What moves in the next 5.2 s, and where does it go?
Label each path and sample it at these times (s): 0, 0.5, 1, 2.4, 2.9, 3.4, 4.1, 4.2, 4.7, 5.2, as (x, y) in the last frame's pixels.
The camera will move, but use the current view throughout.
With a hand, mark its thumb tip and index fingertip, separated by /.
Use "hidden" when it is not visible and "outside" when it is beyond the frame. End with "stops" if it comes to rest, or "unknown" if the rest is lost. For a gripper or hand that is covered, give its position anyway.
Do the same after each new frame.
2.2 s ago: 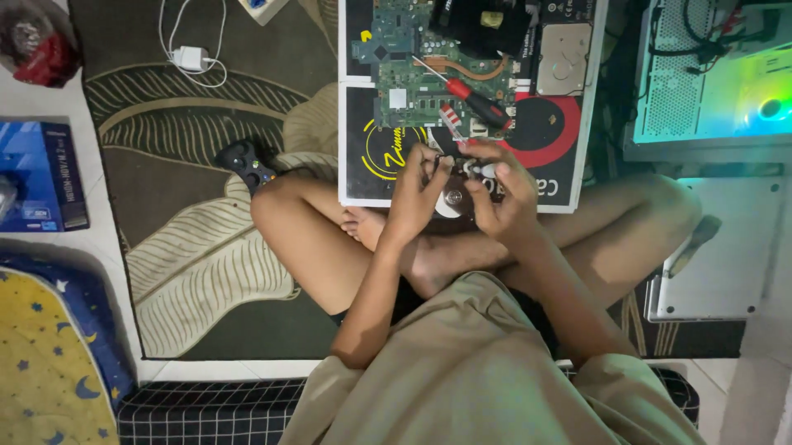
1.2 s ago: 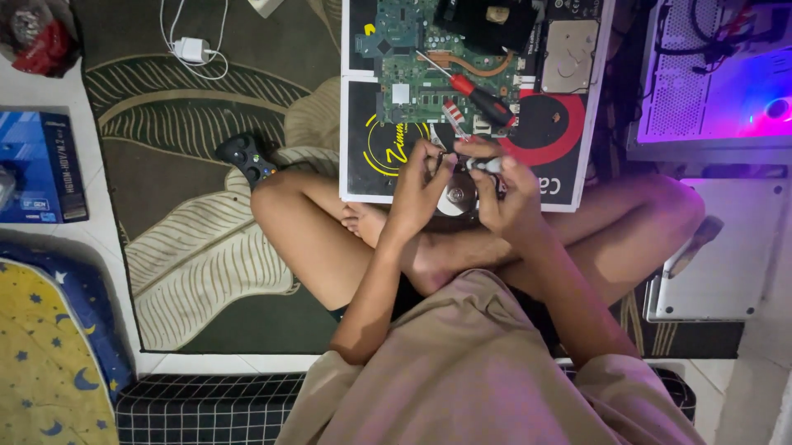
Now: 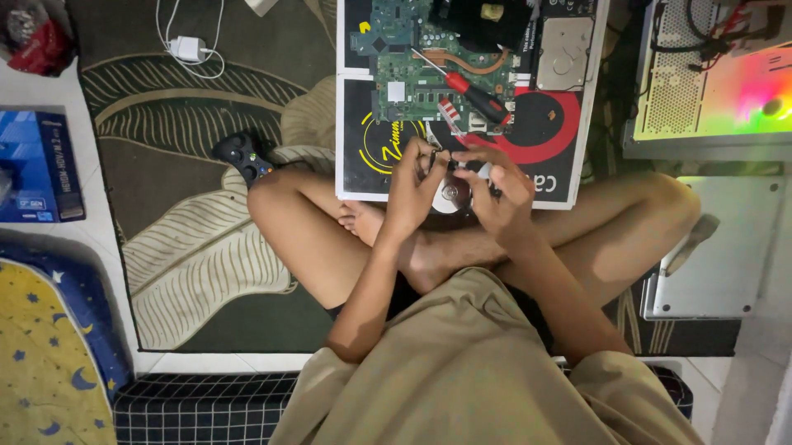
black and white precision screwdriver: (484, 171) (489, 167) (485, 165) (490, 160) (495, 162) (490, 159) (497, 148) (495, 152) (542, 128) (553, 132)
right hand: (466, 164)/(493, 162) (472, 167)/(501, 162) (469, 171)/(500, 161) (465, 165)/(503, 148) (465, 166)/(513, 148) (469, 167)/(508, 146) (478, 163)/(528, 134) (462, 161)/(522, 132) (513, 138)/(599, 105) (567, 124)/(586, 103)

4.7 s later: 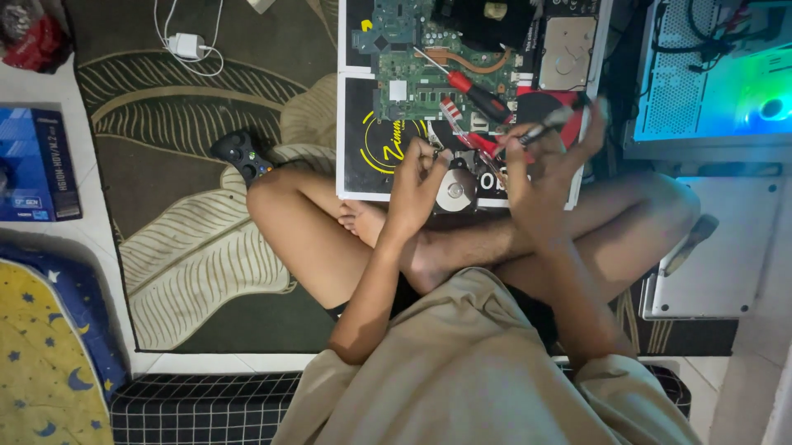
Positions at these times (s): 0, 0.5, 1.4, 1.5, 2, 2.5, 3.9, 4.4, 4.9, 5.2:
black and white precision screwdriver: (542, 129) (553, 133) (579, 187) (582, 189) hidden hidden hidden hidden hidden hidden
laptop cooling fan assembly: (454, 190) (456, 190) (458, 196) (459, 197) (460, 196) (460, 197) (465, 192) (467, 191) (469, 191) (473, 188)
left hand: (446, 155)/(436, 163) (447, 155)/(440, 161) (452, 161)/(446, 164) (453, 162)/(447, 163) (454, 161)/(448, 163) (455, 164)/(446, 168) (459, 153)/(452, 158) (462, 153)/(452, 158) stops
right hand: (513, 138)/(599, 106) (567, 125)/(586, 104) (583, 189)/(587, 183) (573, 187)/(585, 185) (588, 200)/(547, 167) (584, 202)/(568, 153) unknown

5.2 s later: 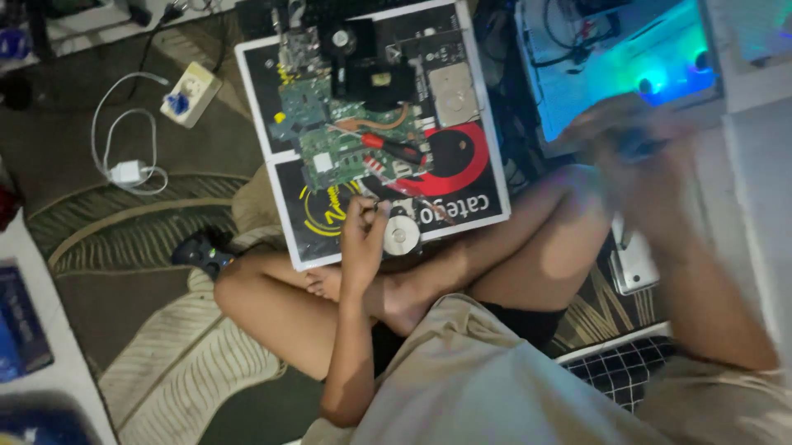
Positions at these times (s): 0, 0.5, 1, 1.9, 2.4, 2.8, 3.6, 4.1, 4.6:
black and white precision screwdriver: hidden (425, 209) (411, 220) (411, 219) (432, 210) (484, 207) (426, 190) stops
right hand: (587, 135)/(590, 128) (399, 211)/(398, 203) (390, 222)/(391, 214) (400, 222)/(401, 225) (424, 226)/(419, 212) (470, 220)/(460, 193) (405, 208)/(452, 158) (410, 207)/(452, 170) (418, 207)/(455, 173)

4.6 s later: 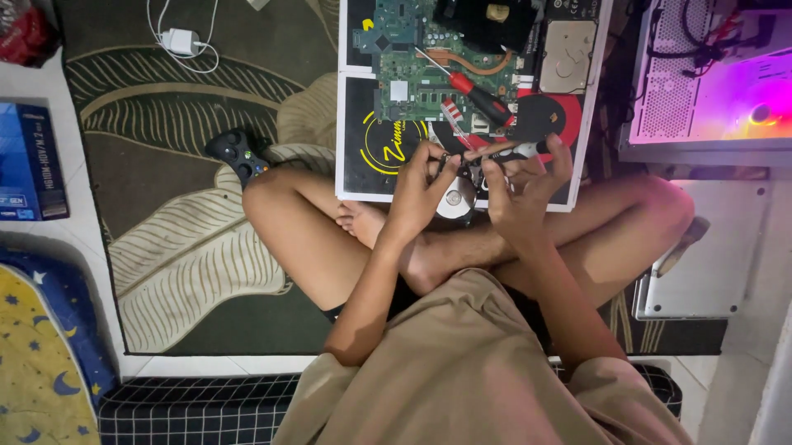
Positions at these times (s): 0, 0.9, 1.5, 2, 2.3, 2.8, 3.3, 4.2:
black and white precision screwdriver: (520, 151) (496, 175) (526, 165) (525, 156) (520, 158) (491, 172) stops
left hand: (454, 163)/(447, 164) (455, 161)/(444, 161) (454, 157)/(445, 161) (454, 159)/(446, 159) (453, 158)/(445, 158) (454, 158)/(444, 157) (458, 151)/(444, 152) (456, 145)/(448, 146)
right hand: (497, 168)/(561, 143) (478, 176)/(511, 169) (500, 172)/(545, 170) (494, 167)/(572, 151) (496, 166)/(543, 157) (467, 170)/(493, 174) (470, 167)/(492, 162) (459, 159)/(479, 152)

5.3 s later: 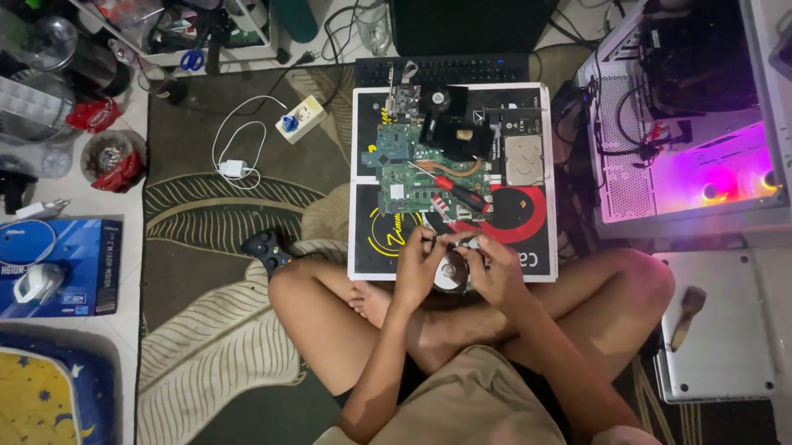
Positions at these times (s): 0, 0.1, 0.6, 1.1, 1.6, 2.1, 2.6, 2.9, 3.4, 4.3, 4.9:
black and white precision screwdriver: (470, 244) (472, 241) (506, 224) outside outside outside outside outside outside outside outside
right hand: (451, 244)/(468, 235) (450, 245)/(470, 234) (479, 243)/(491, 228) outside outside outside outside outside outside outside outside

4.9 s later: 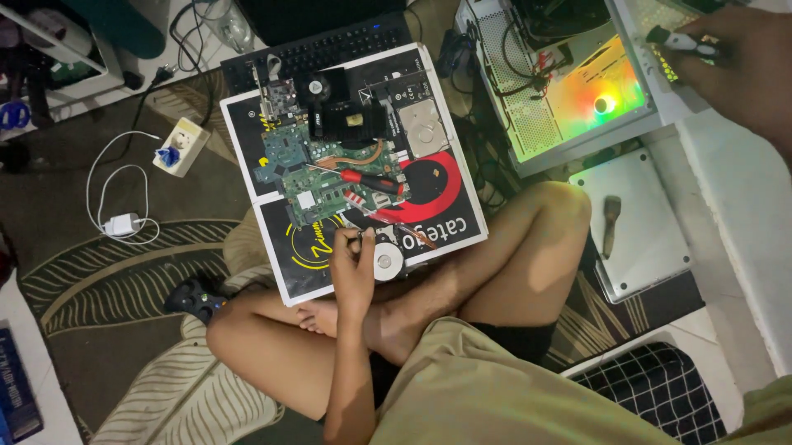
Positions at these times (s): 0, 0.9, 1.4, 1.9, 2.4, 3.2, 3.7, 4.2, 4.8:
black and white precision screwdriver: (684, 43) (699, 45) (449, 213) (383, 221) (385, 234) (384, 236) (381, 236) (381, 242) (384, 245)
left hand: (370, 235)/(364, 241) (370, 238)/(365, 244) (378, 244)/(364, 240) (375, 243)/(363, 241) (379, 246)/(366, 239) (378, 253)/(367, 242) stops
right hand: (681, 60)/(685, 40) (681, 74)/(695, 48) (426, 228)/(426, 216) (369, 234)/(373, 219) (374, 242)/(371, 219) (386, 241)/(370, 216) (376, 239)/(365, 233) (385, 242)/(369, 234) (383, 240)/(366, 236)

